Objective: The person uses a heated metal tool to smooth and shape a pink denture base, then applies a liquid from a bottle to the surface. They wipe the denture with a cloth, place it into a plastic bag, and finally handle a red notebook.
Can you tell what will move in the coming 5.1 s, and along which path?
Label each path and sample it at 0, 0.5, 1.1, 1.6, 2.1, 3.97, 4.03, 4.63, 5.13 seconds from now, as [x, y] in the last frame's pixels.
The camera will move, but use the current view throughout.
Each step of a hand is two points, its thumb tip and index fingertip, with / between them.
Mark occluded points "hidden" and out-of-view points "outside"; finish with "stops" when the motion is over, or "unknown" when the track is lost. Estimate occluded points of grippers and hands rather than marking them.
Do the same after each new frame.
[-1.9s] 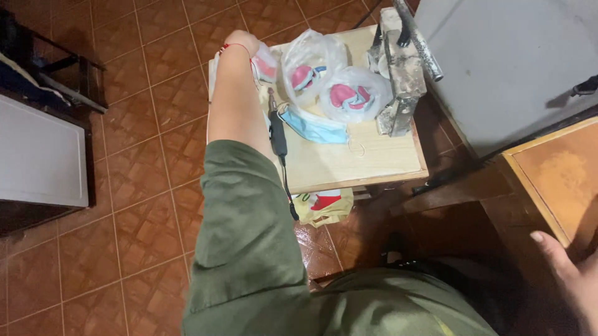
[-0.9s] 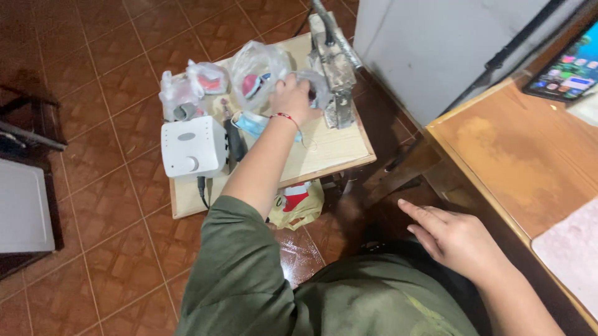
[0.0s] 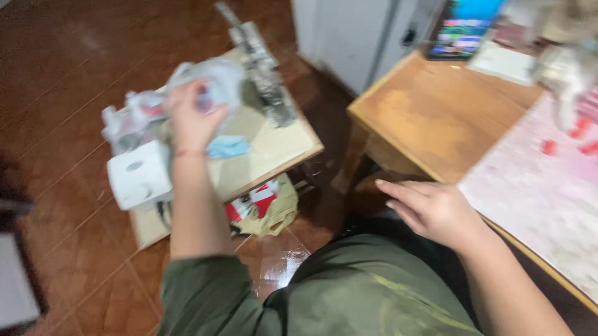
clear plastic bag with dental casts: [214, 91] [471, 106] [485, 101] [470, 102] [464, 102] [449, 99] stops
pink denture base on a cast: hidden [432, 110] [429, 92] [426, 100] [421, 79] hidden hidden hidden [560, 216]
left hand: [222, 107]/[206, 83] [444, 130]/[455, 94] [452, 98]/[444, 86] [430, 102]/[436, 80] [431, 81]/[432, 65] unknown
right hand: [392, 203]/[380, 186] [436, 197]/[429, 188] [452, 150]/[464, 113] [441, 159]/[457, 125] [435, 156]/[450, 124] unknown

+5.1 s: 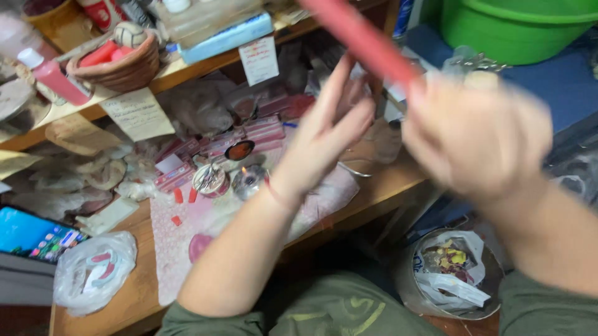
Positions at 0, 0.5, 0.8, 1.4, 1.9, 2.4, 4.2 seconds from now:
red wax sheets: [360, 39] [239, 240] [216, 260] [194, 266] [199, 267] [199, 260] [174, 290]
left hand: [367, 112]/[351, 59] [265, 269]/[242, 220] [236, 283]/[213, 238] [207, 286]/[186, 241] [214, 286]/[197, 246] [199, 284]/[209, 272] [163, 332]/[158, 296]
right hand: [408, 112]/[409, 106] [265, 277]/[265, 259] [237, 289]/[234, 269] [219, 293]/[215, 271] [220, 294]/[215, 272] [227, 254]/[213, 235] [181, 278]/[179, 258]

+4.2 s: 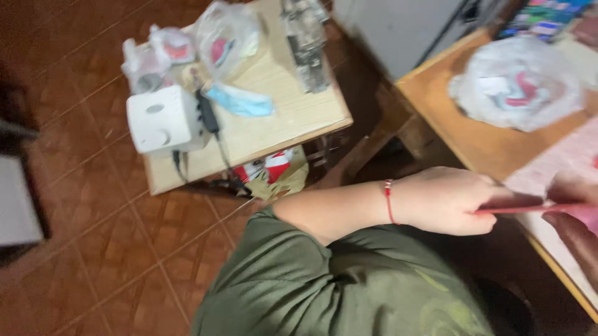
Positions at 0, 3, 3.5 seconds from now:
red wax sheets: [533, 209] outside outside
left hand: [489, 218]/[539, 203] outside outside
right hand: [551, 213]/[555, 189] outside outside

